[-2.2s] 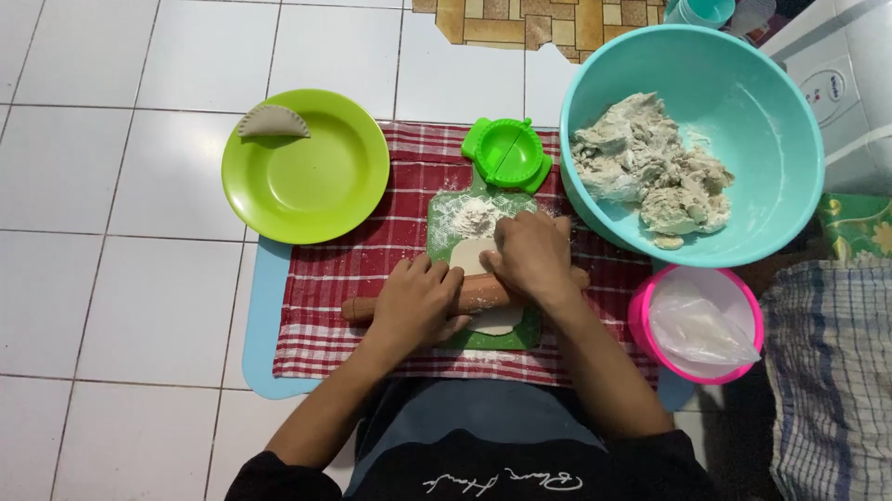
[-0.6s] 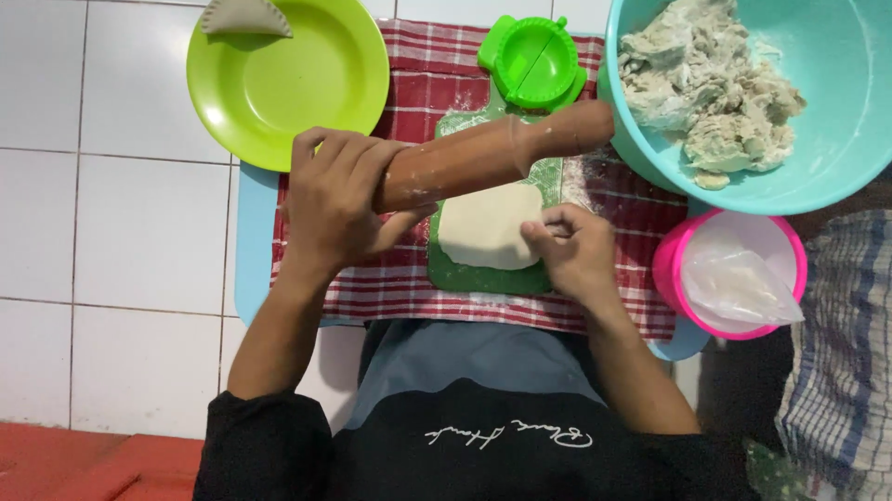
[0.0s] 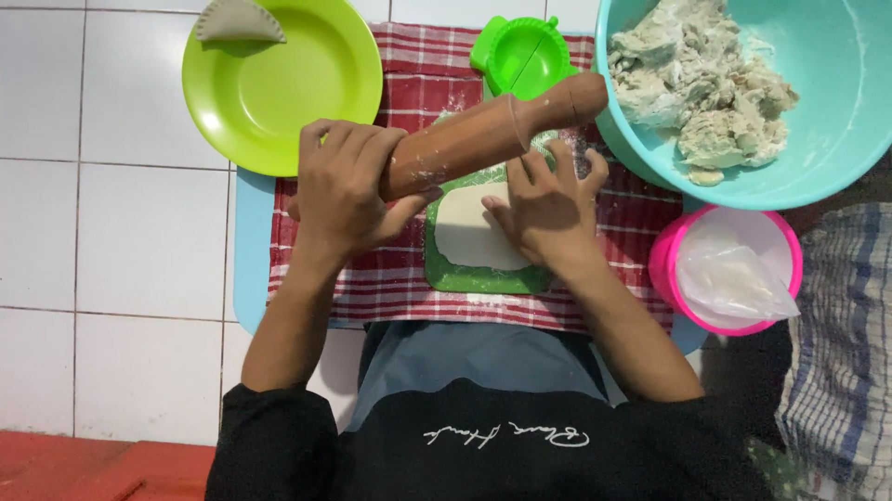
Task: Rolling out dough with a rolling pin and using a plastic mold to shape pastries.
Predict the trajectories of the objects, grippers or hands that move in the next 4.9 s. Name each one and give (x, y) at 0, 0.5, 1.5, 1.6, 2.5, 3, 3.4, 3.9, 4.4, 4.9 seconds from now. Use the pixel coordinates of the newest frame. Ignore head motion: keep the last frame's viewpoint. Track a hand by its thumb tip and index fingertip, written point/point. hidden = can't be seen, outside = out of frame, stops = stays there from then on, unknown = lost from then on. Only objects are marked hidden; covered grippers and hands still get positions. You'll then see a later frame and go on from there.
wooden rolling pin: (440, 152) (458, 154) (449, 165) (451, 170) (473, 228) (475, 193) (480, 215) (483, 241) (479, 203) (475, 153)
flat dough sheet: (485, 225) (478, 237) (480, 224) (481, 223) (512, 211) stops
left hand: (426, 194)/(406, 133) (444, 193)/(423, 132) (439, 199)/(418, 145) (441, 205)/(423, 149) (495, 274)/(451, 192) (482, 194)/(460, 125) (497, 253)/(466, 169) (497, 321)/(471, 225) (505, 230)/(474, 158) (508, 132)/(482, 57)
right hand: (490, 199)/(511, 161) (481, 208)/(500, 173) (484, 257)/(492, 205) (489, 255)/(499, 201) (507, 252)/(550, 185) (502, 178)/(545, 108) (513, 212)/(554, 150) (510, 289)/(546, 217) (514, 210)/(551, 149) (525, 133)/(553, 60)

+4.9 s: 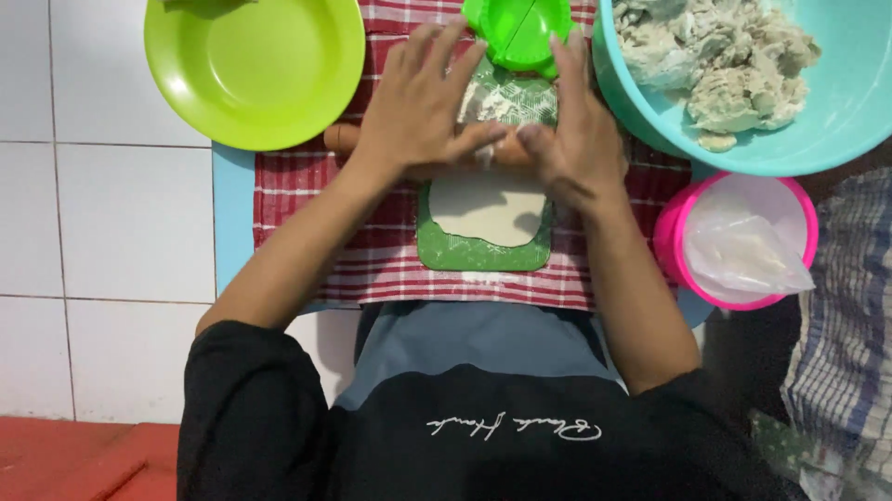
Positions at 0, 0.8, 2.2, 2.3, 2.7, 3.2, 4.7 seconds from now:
wooden rolling pin: (471, 145) (476, 226) (474, 245) stops
flat dough sheet: (488, 199) (488, 199) (493, 234) (493, 232) (494, 231) (495, 229) (490, 223)
left hand: (507, 121)/(477, 36) (501, 294)/(456, 190) (471, 270)/(466, 221) (470, 270)/(466, 222) (476, 272)/(475, 221) stops
right hand: (525, 125)/(557, 39) (518, 293)/(547, 204) (503, 203)/(513, 166) (503, 201)/(509, 168) (502, 193)/(514, 178) stops

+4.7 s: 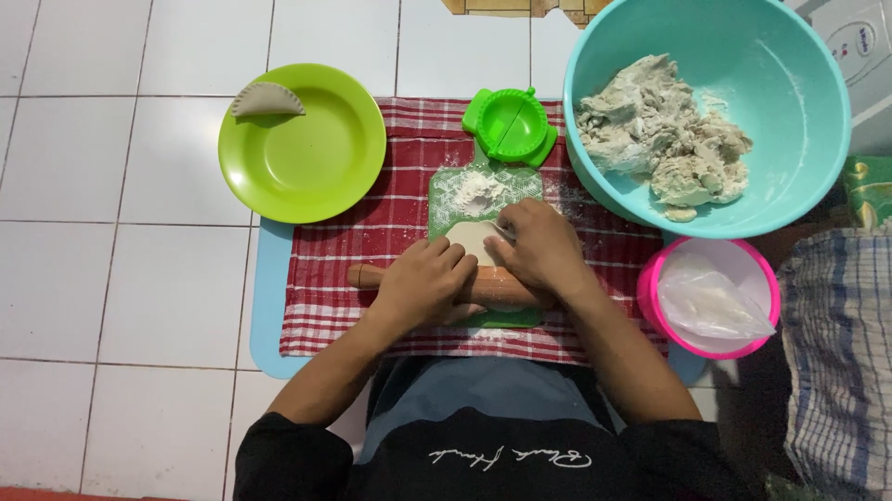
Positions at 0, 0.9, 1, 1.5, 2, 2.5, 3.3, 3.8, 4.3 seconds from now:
wooden rolling pin: (474, 285) (474, 286) (474, 286) (456, 289) (431, 271) (425, 241) (440, 234) (471, 240) (470, 245)
flat dough sheet: (482, 256) (483, 257) (483, 257) (490, 260) (539, 277) (495, 289) (491, 269) (489, 248) (489, 248)
left hand: (471, 303)/(471, 261) (471, 308)/(468, 263) (470, 307)/(466, 264) (451, 273)/(449, 275) (404, 298)/(397, 240) (415, 265)/(393, 222) (428, 262)/(410, 216) (469, 264)/(445, 225) (475, 262)/(457, 230)
right hand: (492, 242)/(504, 229) (492, 243)/(495, 233) (492, 245)/(491, 233) (521, 260)/(517, 248) (542, 253)/(551, 258) (521, 273)/(530, 268) (526, 234)/(529, 245) (512, 328)/(541, 296) (511, 215)/(511, 200)

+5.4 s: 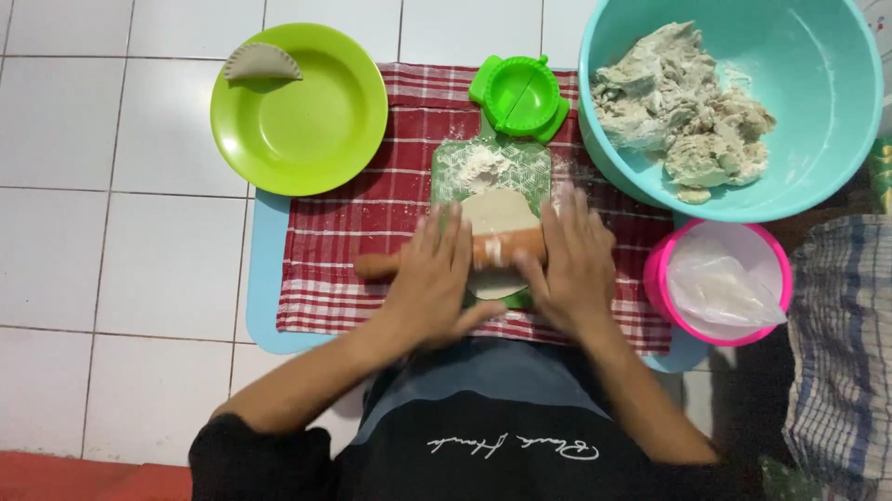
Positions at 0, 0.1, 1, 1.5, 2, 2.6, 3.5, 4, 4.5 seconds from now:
wooden rolling pin: (484, 252) (487, 260) (484, 232) (488, 261) (492, 284) (493, 291) (491, 295) (453, 309) (469, 202)
flat dough sheet: (499, 228) (499, 228) (499, 228) (499, 228) (499, 228) (490, 244) (497, 245) (565, 224) (501, 250)
left hand: (503, 314)/(465, 222) (501, 338)/(466, 245) (487, 255)/(457, 178) (497, 344)/(465, 253) (496, 347)/(467, 274) (485, 315)/(482, 267) (476, 269)/(478, 269) (426, 326)/(413, 272) (445, 232)/(427, 190)
right hand: (513, 254)/(544, 199) (515, 279)/(548, 221) (525, 199)/(555, 149) (527, 269)/(565, 219) (542, 267)/(561, 243) (504, 216)/(518, 211) (515, 235)/(518, 230) (565, 215)/(573, 216) (563, 240)/(575, 234)

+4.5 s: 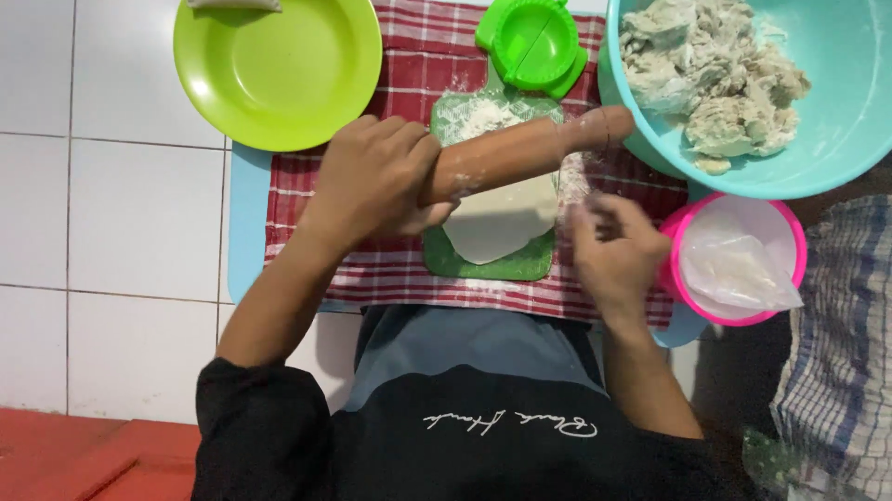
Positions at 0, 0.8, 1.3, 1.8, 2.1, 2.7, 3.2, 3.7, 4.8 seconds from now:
wooden rolling pin: (474, 166) (494, 242) (482, 227) (492, 257) (491, 255) (504, 276) (507, 292) (502, 197) (507, 289)
left hand: (445, 198)/(426, 151) (502, 313)/(461, 220) (503, 276)/(493, 192) (504, 269)/(456, 200) (506, 268)/(462, 187) (509, 300)/(483, 214) (507, 343)/(479, 244) (490, 169)/(465, 82) (491, 258)/(489, 251)
right hand: (574, 210)/(588, 204) (528, 258)/(570, 204) (517, 211)/(537, 160) (533, 222)/(570, 180) (534, 221)/(565, 170) (531, 258)/(566, 206) (538, 279)/(568, 233) (545, 123)/(563, 76) (513, 209)/(521, 192)

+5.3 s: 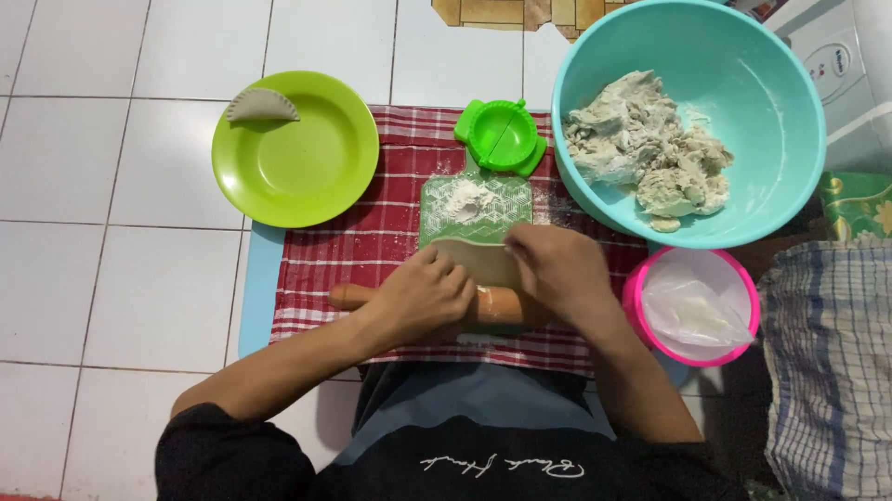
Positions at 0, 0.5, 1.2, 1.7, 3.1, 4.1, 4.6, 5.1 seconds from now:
wooden rolling pin: (460, 303) (404, 237) (384, 216) stops
flat dough sheet: (481, 267) (579, 225) (504, 265) (523, 280) (517, 276) (502, 268) (502, 281) (502, 282)
green plastic pastry mold: (500, 136) (500, 136) (500, 136) (500, 136) (475, 139) (469, 239) (469, 248) hidden
left hand: (456, 286)/(458, 279) (404, 263)/(366, 262) (492, 285)/(489, 185) (501, 285)/(498, 282) (453, 124)/(456, 98) (456, 251)/(469, 224) (457, 250)/(479, 233) (459, 254)/(480, 240)
right hand: (519, 250)/(511, 246) (605, 219)/(606, 210) (522, 265)/(509, 268) (561, 290)/(559, 281) (561, 288)/(534, 263) (515, 234)/(526, 194) (515, 238)/(526, 230) (516, 231)/(527, 226)

